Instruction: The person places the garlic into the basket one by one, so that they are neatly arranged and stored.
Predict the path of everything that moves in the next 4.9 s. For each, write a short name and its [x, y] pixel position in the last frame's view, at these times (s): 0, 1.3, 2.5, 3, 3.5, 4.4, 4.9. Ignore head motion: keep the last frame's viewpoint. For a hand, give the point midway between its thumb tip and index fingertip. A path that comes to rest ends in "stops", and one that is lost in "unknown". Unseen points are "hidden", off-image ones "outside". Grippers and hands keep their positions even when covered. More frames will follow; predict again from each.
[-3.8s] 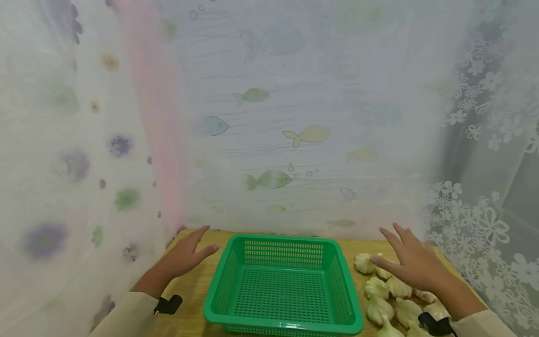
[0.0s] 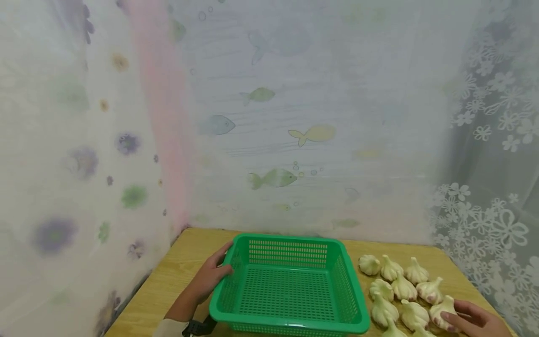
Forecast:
white garlic bulb: [443, 315] [401, 260] [337, 241] [312, 236] [299, 244] [277, 254] [268, 257]
right hand: [447, 309] [405, 253] [339, 233] [311, 230] [298, 237] [275, 247] [266, 250]

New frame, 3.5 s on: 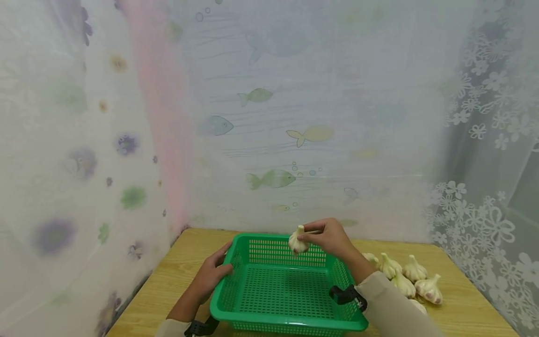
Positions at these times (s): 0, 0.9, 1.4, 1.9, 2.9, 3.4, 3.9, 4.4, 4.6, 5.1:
white garlic bulb: [298, 242] [277, 251] [267, 254] [256, 259] [250, 265] [251, 269] stops
right hand: [296, 234] [274, 245] [265, 248] [254, 251] [247, 257] [248, 259] [250, 263] [252, 260] [253, 255] [282, 255]

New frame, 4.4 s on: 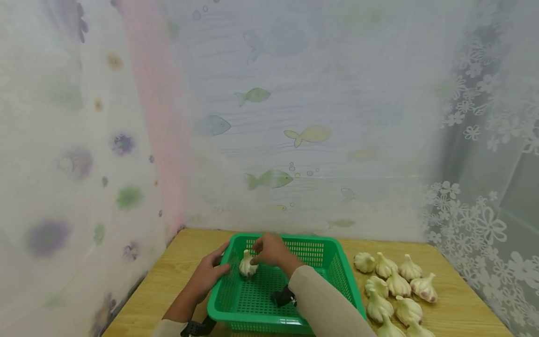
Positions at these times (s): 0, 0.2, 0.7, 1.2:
right hand: [249, 257] [249, 251] [278, 252] [317, 248]

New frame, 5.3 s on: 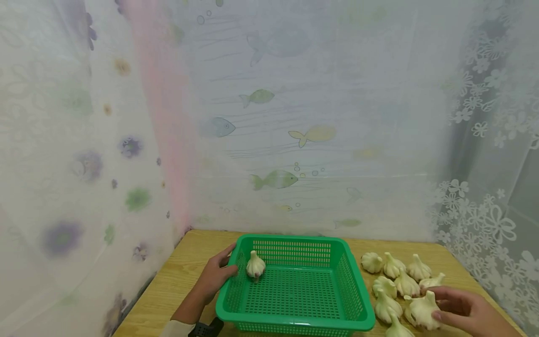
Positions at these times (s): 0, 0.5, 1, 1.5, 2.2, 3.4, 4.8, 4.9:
white garlic bulb: hidden [412, 291] [393, 276] [373, 266] [333, 257] [292, 257] [281, 267] [280, 264]

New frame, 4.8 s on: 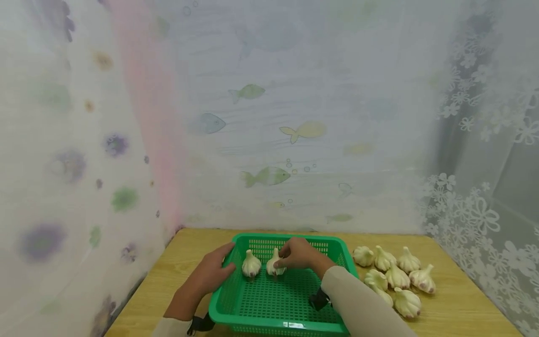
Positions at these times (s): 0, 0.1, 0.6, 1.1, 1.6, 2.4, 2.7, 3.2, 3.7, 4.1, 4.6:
right hand: [273, 263] [272, 263] [272, 260] [273, 260] [272, 259] [274, 263] [278, 259] [288, 250] [305, 247] [320, 249] [341, 251]

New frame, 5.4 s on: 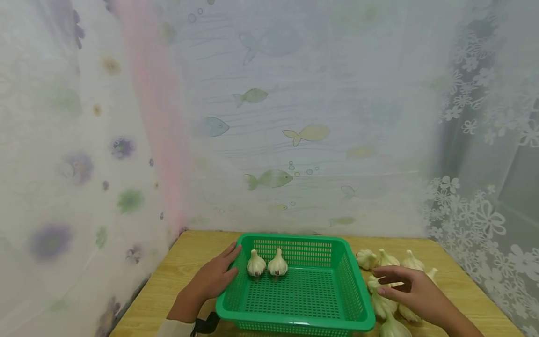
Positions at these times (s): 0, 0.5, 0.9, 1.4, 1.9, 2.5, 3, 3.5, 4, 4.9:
white garlic bulb: [393, 330] [393, 330] [393, 330] [393, 330] [393, 329] [393, 328] [393, 323] [391, 310] [387, 297] [377, 281]
right hand: [374, 277] [384, 294] [390, 303] [391, 310] [390, 315] [391, 318] [393, 311] [389, 298] [387, 288] [373, 273]

